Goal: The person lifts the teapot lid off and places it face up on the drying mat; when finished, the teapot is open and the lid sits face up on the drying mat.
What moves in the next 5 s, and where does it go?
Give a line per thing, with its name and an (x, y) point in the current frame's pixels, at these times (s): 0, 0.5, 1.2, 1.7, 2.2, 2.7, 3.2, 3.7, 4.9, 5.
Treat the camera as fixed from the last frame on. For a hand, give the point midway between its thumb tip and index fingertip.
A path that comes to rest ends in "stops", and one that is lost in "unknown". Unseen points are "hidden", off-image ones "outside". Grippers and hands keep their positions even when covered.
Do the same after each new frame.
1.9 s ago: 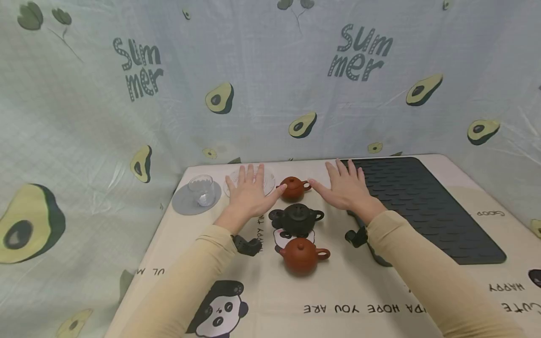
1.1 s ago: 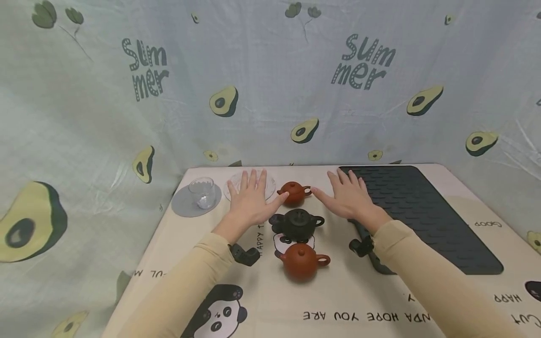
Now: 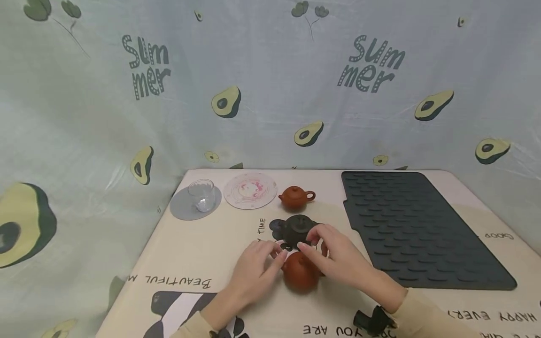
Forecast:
large reddish-brown clay teapot lid: (300, 262) (299, 261) (298, 260) (306, 255) (318, 241) (321, 237) (324, 236) (333, 232) (406, 206) (412, 204)
left hand: (280, 254) (278, 265) stops
right hand: (299, 245) (297, 258) (298, 262) (308, 252) (315, 233) (323, 229) (327, 227) (334, 225) (396, 209) (403, 208)

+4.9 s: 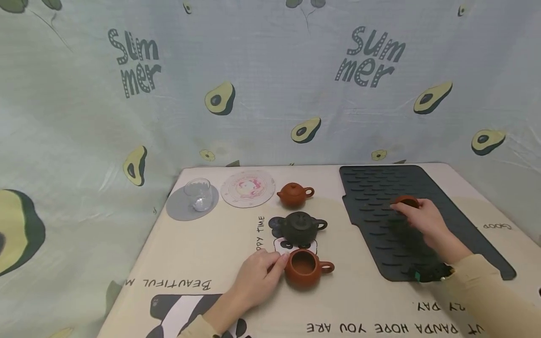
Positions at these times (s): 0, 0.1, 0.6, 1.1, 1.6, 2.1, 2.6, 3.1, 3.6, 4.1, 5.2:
large reddish-brown clay teapot lid: (407, 202) (413, 200) (439, 199) (448, 205) (446, 203) (448, 208) stops
left hand: (280, 265) (279, 265) (278, 265) (279, 266) (278, 266) (278, 266) (277, 266) (279, 247) (276, 219) (278, 224) (279, 225)
right hand: (396, 204) (402, 203) (439, 200) (449, 207) (447, 204) (404, 186) (334, 189) (297, 205) (302, 215) (299, 220) (298, 222)

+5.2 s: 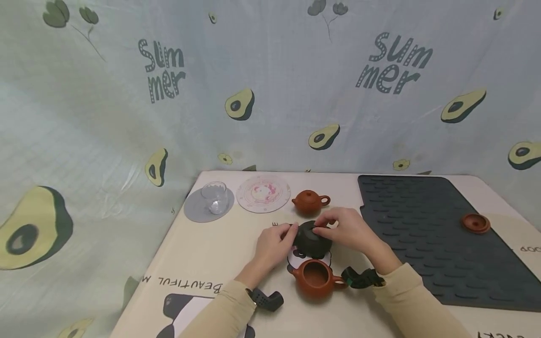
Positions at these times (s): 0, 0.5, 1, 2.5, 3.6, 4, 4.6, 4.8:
black clay teapot lid: (314, 230) (315, 233) (315, 232) (336, 197) (345, 190) (344, 189) (345, 191) (348, 193)
right hand: (312, 229) (311, 233) (312, 232) (336, 194) (349, 184) (350, 184) (340, 191) (339, 193)

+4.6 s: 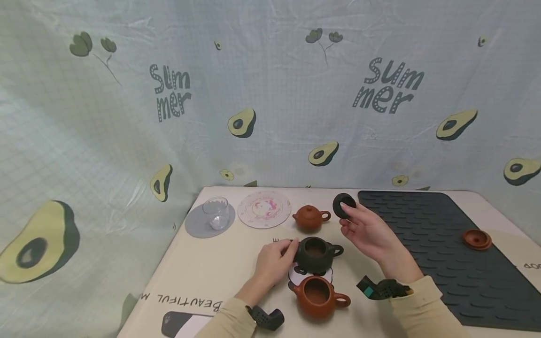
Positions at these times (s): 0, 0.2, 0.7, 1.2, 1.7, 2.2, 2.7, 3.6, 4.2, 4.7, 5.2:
black clay teapot lid: (344, 205) (346, 207) (349, 210) (350, 211) (364, 207) (402, 207) (426, 216) (427, 230) (428, 231) stops
right hand: (339, 205) (338, 206) (338, 208) (338, 210) (353, 208) (393, 202) (425, 212) (428, 230) (429, 229) (418, 213) (368, 204)

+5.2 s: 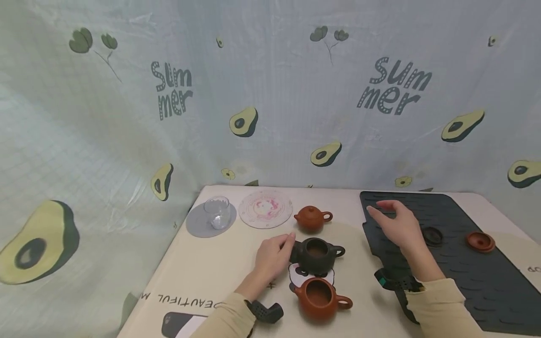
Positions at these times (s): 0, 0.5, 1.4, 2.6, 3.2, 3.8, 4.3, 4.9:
small reddish-brown clay teapot lid: (310, 210) (310, 210) (310, 210) (309, 212) (319, 210) (335, 209) (351, 203) (361, 201)
left hand: (288, 242) (288, 232) (291, 219) stops
right hand: (371, 206) (344, 209) (307, 210) (306, 212) (320, 205) (337, 207) (351, 202) (366, 197)

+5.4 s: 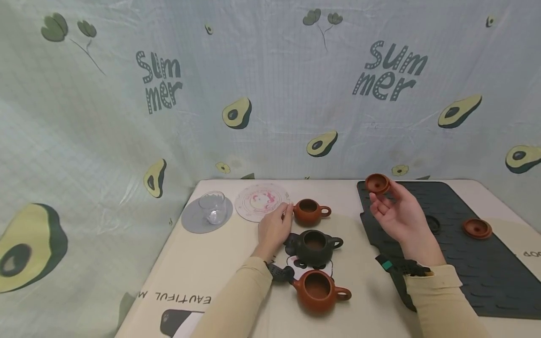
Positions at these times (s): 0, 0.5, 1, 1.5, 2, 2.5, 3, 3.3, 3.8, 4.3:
small reddish-brown clay teapot lid: (377, 184) (388, 187) (397, 195) (397, 200) (397, 199) (398, 200) (398, 201) (396, 203) (391, 212) (388, 219)
right hand: (384, 181) (395, 182) (394, 187) (387, 194) (388, 193) (391, 193) (392, 198) (393, 200) (385, 211) (385, 218)

